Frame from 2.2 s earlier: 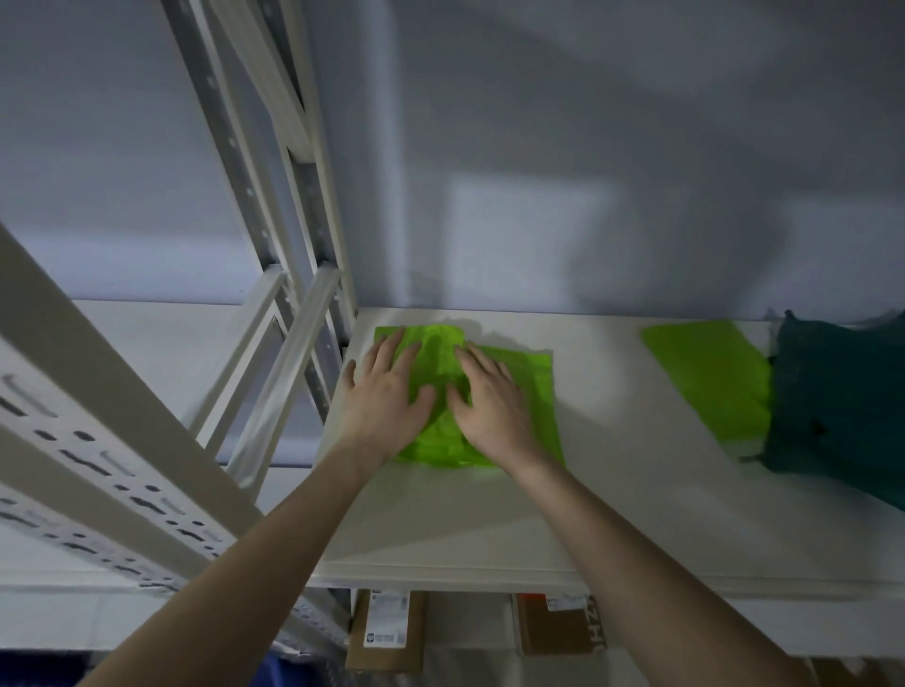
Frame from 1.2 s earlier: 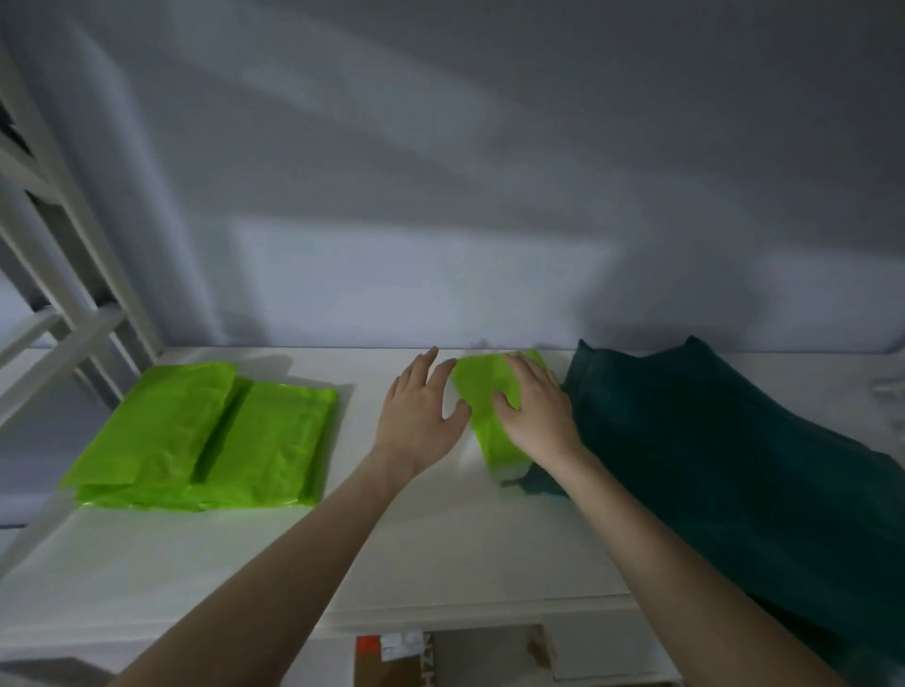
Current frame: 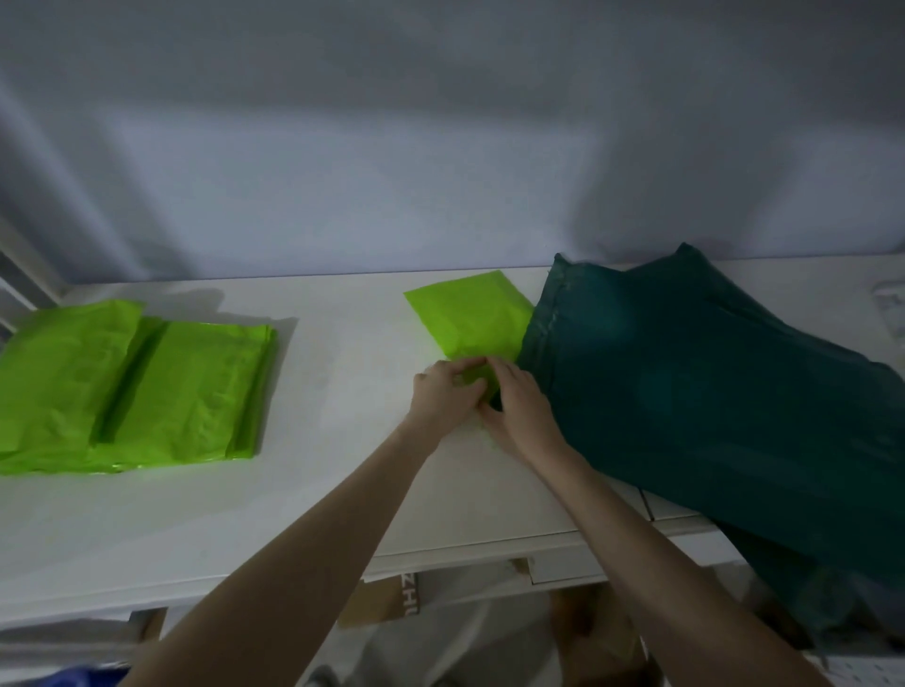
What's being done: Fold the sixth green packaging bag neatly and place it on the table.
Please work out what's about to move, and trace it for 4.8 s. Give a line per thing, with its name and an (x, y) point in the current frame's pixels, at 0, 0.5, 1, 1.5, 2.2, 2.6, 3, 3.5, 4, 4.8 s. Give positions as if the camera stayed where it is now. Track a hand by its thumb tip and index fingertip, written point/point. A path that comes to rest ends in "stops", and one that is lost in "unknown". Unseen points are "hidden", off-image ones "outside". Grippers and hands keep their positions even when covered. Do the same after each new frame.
lime green packaging bag: (477, 323) (449, 342) (395, 401) (373, 456) (392, 359) (411, 416) (404, 399) (404, 409) (401, 436) (409, 439)
left hand: (484, 378)/(484, 357) (431, 374)/(419, 342) (340, 396)/(343, 396) (314, 415)/(346, 358) (367, 354)/(378, 298) (389, 433)/(391, 415) (395, 441)/(401, 408) (386, 445)/(389, 396) (373, 386)/(369, 355) (394, 395)/(361, 350)
right hand: (473, 393)/(485, 354) (463, 386)/(478, 355) (473, 403)/(458, 363) (404, 406)/(404, 335) (400, 341)/(406, 337) (429, 405)/(456, 368) (393, 439)/(403, 402) (393, 444)/(409, 394) (398, 398)/(407, 352) (408, 403)/(431, 343)

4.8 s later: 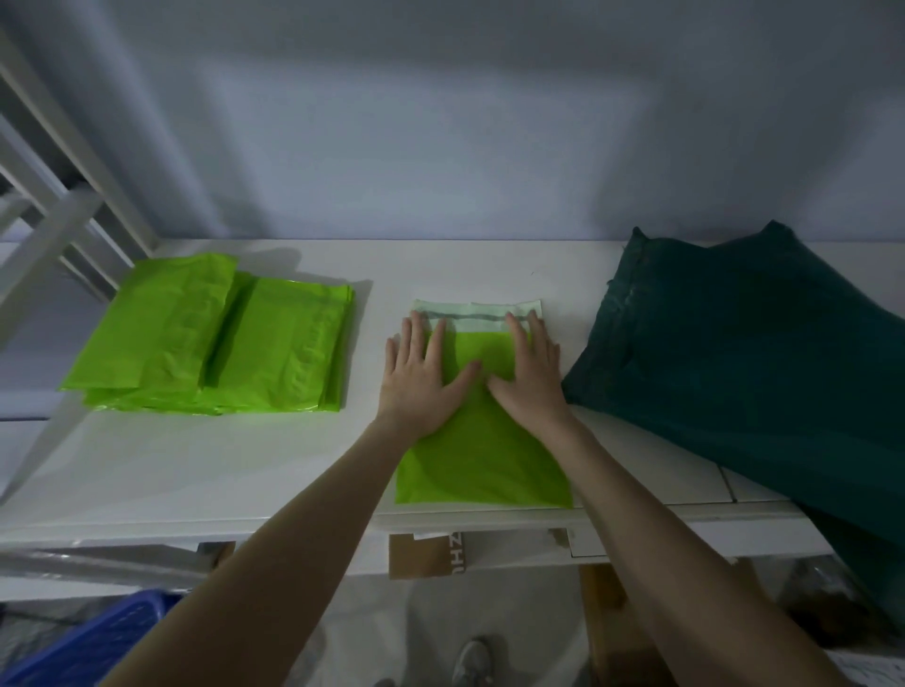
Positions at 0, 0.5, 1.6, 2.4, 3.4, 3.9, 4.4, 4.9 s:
lime green packaging bag: (479, 405) (477, 408) (471, 404) (477, 382) (477, 383) (476, 384) (493, 375) (482, 377)
left hand: (473, 360)/(437, 315) (473, 470)/(472, 386) (446, 436)/(436, 407) (445, 361)/(409, 377) (420, 364)/(400, 342) (415, 371)/(415, 347) (442, 338)/(441, 336) (432, 350)/(432, 340)
right hand: (485, 369)/(509, 311) (501, 439)/(496, 389) (493, 442)/(505, 445) (515, 371)/(524, 384) (516, 363)/(542, 354) (526, 369)/(525, 356) (539, 352)/(564, 321) (533, 347)/(532, 337)

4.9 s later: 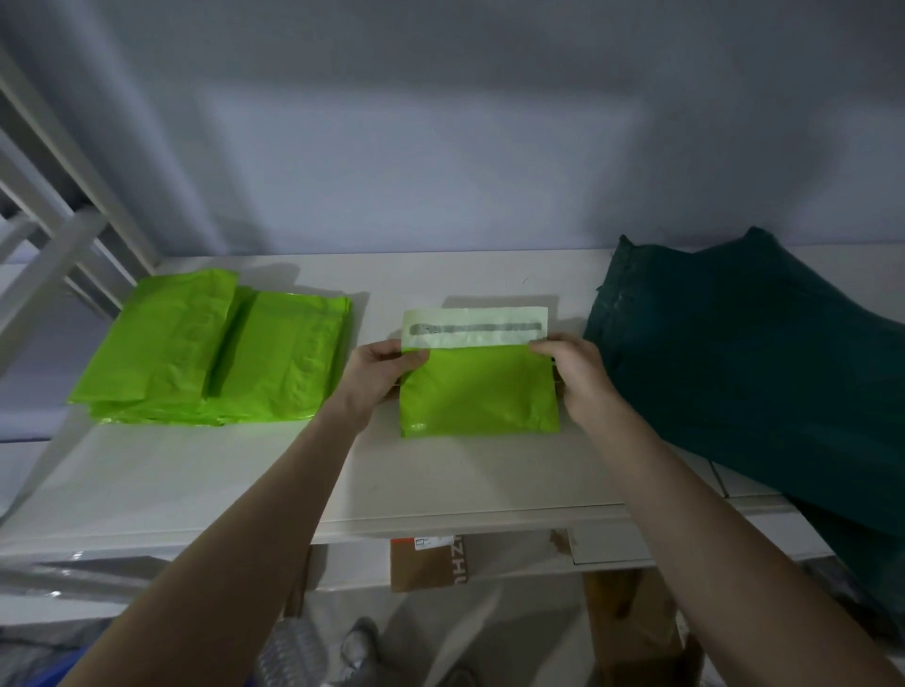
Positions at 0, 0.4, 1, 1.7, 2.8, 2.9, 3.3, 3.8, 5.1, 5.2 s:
lime green packaging bag: (478, 382) (483, 377) (485, 383) (479, 391) (479, 392) (479, 394) (477, 395) (479, 398) (483, 426) (482, 426)
left hand: (429, 357)/(429, 347) (421, 353)/(434, 342) (403, 312)/(428, 348) (435, 360)/(433, 350) (467, 409)/(468, 368) (467, 410)/(466, 365) (468, 404)/(462, 368) (466, 406)/(446, 360) (447, 381)/(429, 338) (432, 380)/(420, 340)
right hand: (527, 352)/(525, 342) (531, 353)/(528, 341) (557, 326)/(537, 344) (519, 359)/(518, 349) (467, 395)/(472, 396) (467, 396)/(474, 391) (474, 397)/(476, 372) (478, 407)/(505, 390) (490, 403)/(505, 357) (491, 412)/(501, 387)

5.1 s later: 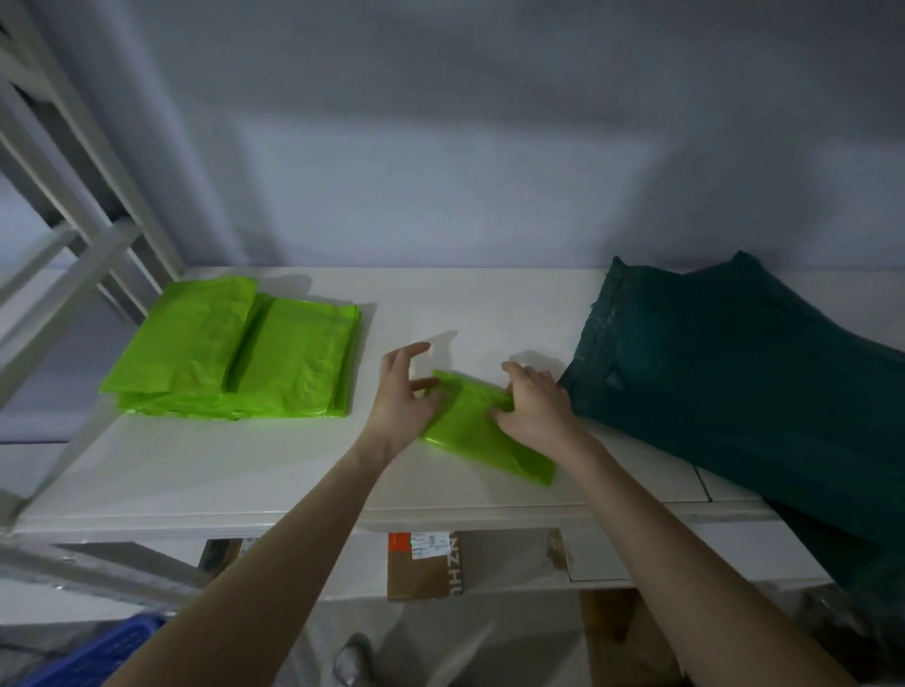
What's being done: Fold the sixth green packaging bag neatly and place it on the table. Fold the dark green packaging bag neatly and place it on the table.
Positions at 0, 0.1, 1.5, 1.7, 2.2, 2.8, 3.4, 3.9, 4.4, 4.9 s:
lime green packaging bag: (481, 428) (480, 429) (276, 348) (276, 349) (288, 345) stops
dark green packaging bag: (749, 382) (749, 382) (749, 382) (749, 382) (749, 382) (749, 382) (717, 412) (713, 411) (665, 387) (560, 312)
left hand: (447, 384)/(432, 345) (434, 384)/(424, 347) (232, 344)/(214, 306) (232, 350)/(216, 308) (235, 277)/(249, 252) (559, 281)/(545, 246) (632, 400)/(589, 357) (614, 365)/(608, 360) (734, 203)/(762, 200) (670, 62)/(684, 75)
right hand: (487, 407)/(502, 365) (488, 415)/(499, 393) (296, 350)/(319, 322) (289, 351)/(310, 322) (380, 296)/(388, 275) (661, 301)/(664, 273) (723, 403)/(731, 364) (723, 399)/(732, 370) (807, 269)/(818, 232) (805, 153)/(829, 130)

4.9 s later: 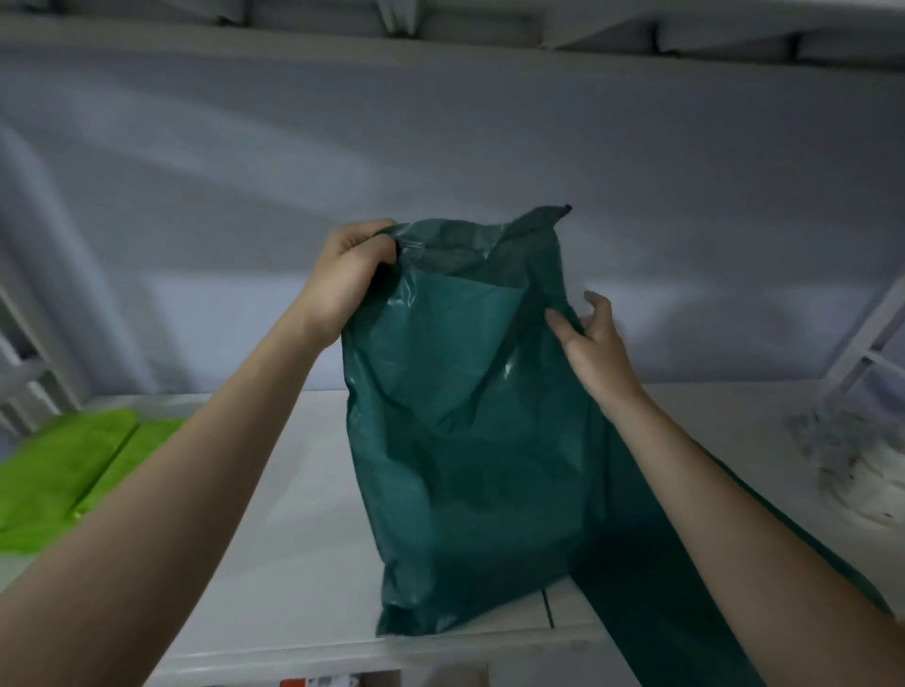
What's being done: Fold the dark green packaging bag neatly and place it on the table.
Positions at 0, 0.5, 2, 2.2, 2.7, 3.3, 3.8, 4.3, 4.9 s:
dark green packaging bag: (474, 425) (446, 404) (447, 401) (433, 408) (425, 430) (415, 454) (412, 508) (401, 498) (404, 493)
left hand: (394, 258)/(407, 266) (269, 238)/(255, 250) (312, 379)/(313, 379) (299, 380)/(296, 392) (272, 374)/(294, 386) (264, 378)/(260, 338) (288, 465)/(292, 454) (250, 464)/(299, 486) (305, 497)/(282, 457)
right hand: (549, 306)/(580, 287) (519, 286)/(532, 293) (536, 375)/(546, 381) (521, 376)/(539, 384) (524, 373)/(519, 386) (502, 379)/(499, 341) (481, 455)/(507, 446) (472, 460)/(463, 473) (448, 499)/(455, 499)

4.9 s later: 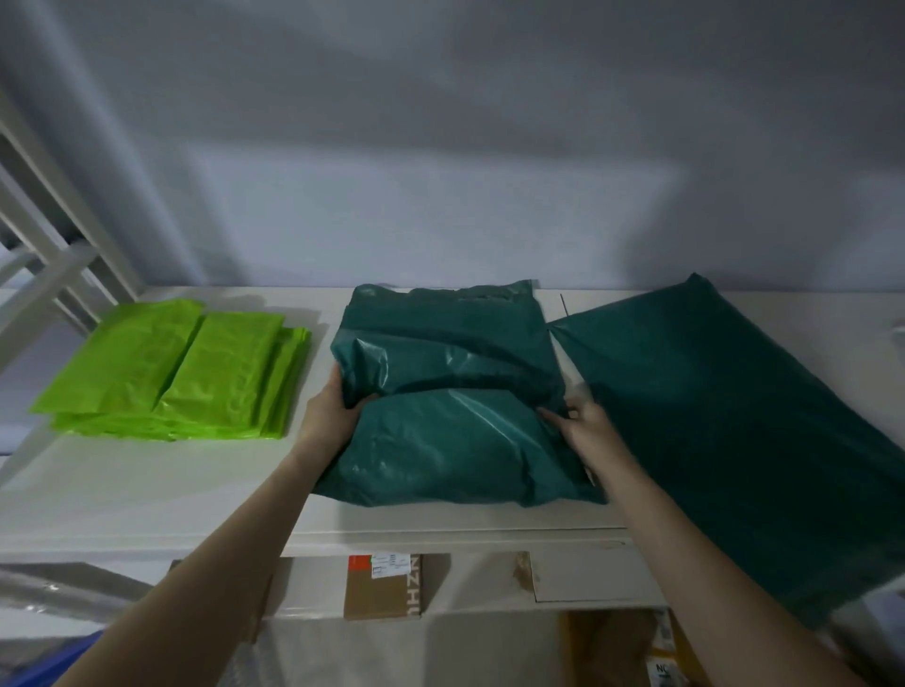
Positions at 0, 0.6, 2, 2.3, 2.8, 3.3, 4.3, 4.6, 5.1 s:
left hand: (382, 396)/(353, 357) (345, 367)/(336, 399) (321, 426)/(340, 393) (327, 444)/(334, 396) (319, 401)/(317, 364) (378, 318)/(373, 291) (417, 306)/(404, 282) (395, 300)/(378, 281) (359, 299)/(348, 278)
right hand: (533, 406)/(538, 405) (556, 380)/(559, 395) (573, 448)/(540, 404) (551, 441)/(543, 392) (549, 414)/(559, 383) (504, 321)/(514, 291) (478, 305)/(488, 285) (494, 301)/(509, 282) (530, 307)/(550, 280)

